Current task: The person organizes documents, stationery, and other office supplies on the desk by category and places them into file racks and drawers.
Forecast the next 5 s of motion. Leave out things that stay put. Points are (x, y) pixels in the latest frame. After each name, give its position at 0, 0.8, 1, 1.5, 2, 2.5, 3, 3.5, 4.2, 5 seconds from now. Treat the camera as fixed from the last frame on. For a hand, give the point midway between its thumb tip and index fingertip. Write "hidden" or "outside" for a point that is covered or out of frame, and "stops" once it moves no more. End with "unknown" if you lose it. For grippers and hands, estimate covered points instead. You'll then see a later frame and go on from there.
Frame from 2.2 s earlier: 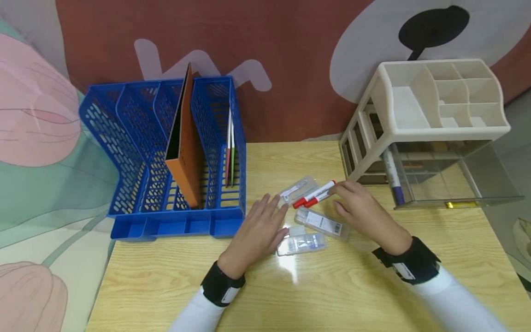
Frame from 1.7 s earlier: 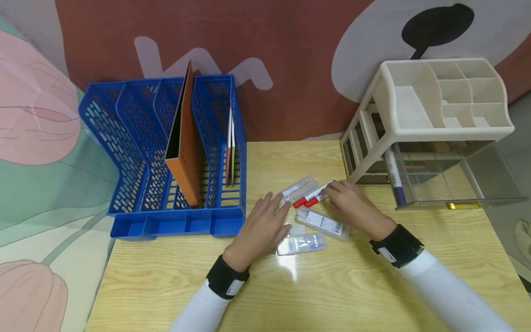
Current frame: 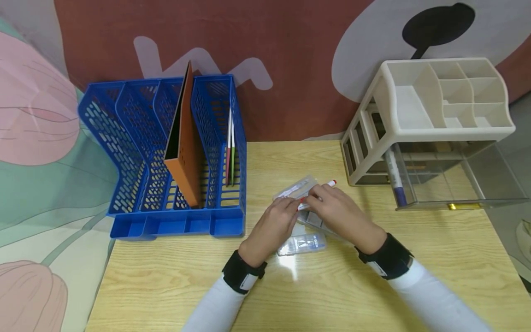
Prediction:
white marker with red cap: (305, 203) (311, 195) (312, 195) (316, 197) (337, 193) (378, 190) (458, 164) (469, 152) (436, 158) (425, 169)
left hand: (302, 208) (296, 203) (298, 204) (304, 210) (301, 214) (298, 216) (292, 222) (287, 233) (288, 237) unknown
right hand: (311, 204) (334, 183) (324, 189) (319, 192) (340, 190) (381, 183) (456, 161) (471, 148) (442, 162) (425, 165)

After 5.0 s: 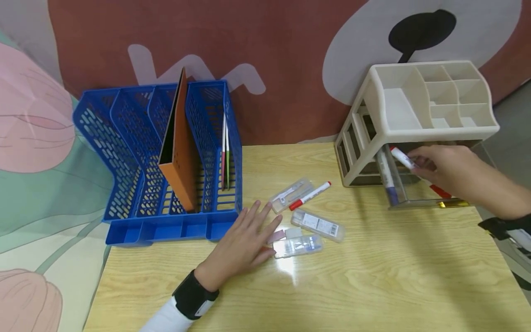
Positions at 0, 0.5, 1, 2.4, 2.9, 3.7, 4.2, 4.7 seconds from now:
white marker with red cap: (415, 169) (405, 170) (402, 171) stops
right hand: (415, 165) (406, 164) (406, 163) (331, 197) (325, 191) (322, 191) (324, 194) (320, 192)

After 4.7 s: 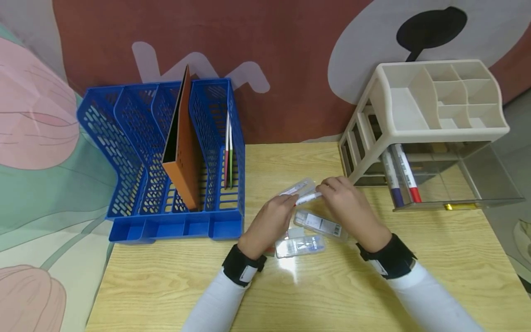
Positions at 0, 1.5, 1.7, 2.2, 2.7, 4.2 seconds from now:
white marker with red cap: (309, 197) (322, 197) (332, 197) (404, 206) (451, 178) (439, 171)
left hand: (299, 201) (308, 213) (306, 212) (293, 213) (286, 219) (280, 235)
right hand: (323, 192) (324, 197) (335, 197) (401, 201) (452, 172) (438, 163)

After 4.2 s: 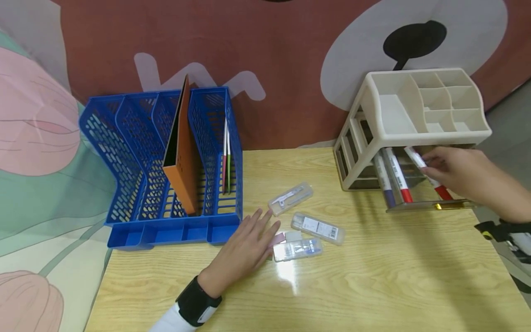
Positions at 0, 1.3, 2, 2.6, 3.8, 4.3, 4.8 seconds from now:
white marker with red cap: (426, 172) (411, 171) (411, 171) (411, 171) (411, 171) (411, 171) hidden
large clear drawer with gold handle: (428, 184) (428, 184) (428, 184) (428, 184) hidden (426, 158) (422, 152)
left hand: (278, 237) (276, 229) (286, 225) (301, 236) (286, 241) (280, 245) (270, 244)
right hand: (427, 165) (443, 167) (486, 188) (479, 204) unknown

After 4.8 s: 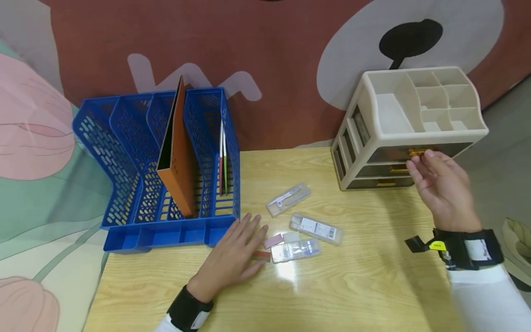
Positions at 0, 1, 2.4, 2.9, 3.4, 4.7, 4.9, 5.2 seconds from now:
shallow clear drawer with gold handle: (394, 171) (399, 169) hidden hidden (410, 195) (396, 193) stops
left hand: (268, 246) (258, 245) (258, 247) (256, 246) (255, 245) (268, 255) (268, 254) (262, 252)
right hand: (433, 153) (418, 168) unknown

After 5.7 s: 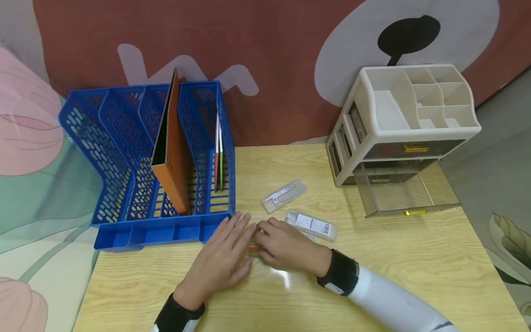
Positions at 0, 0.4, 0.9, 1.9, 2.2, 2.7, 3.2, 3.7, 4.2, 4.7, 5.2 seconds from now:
orange and green eraser: (255, 251) hidden hidden (303, 211) (339, 197) (387, 183) (380, 177) stops
left hand: (255, 242) (249, 239) (245, 236) (258, 237) (262, 238) (260, 237) (261, 239) (259, 240) (259, 240) (262, 237) (263, 229)
right hand: (256, 243) (248, 246) (254, 250) (305, 216) (339, 198) (380, 181) (379, 179) (377, 181) (380, 180) (355, 188) (304, 219)

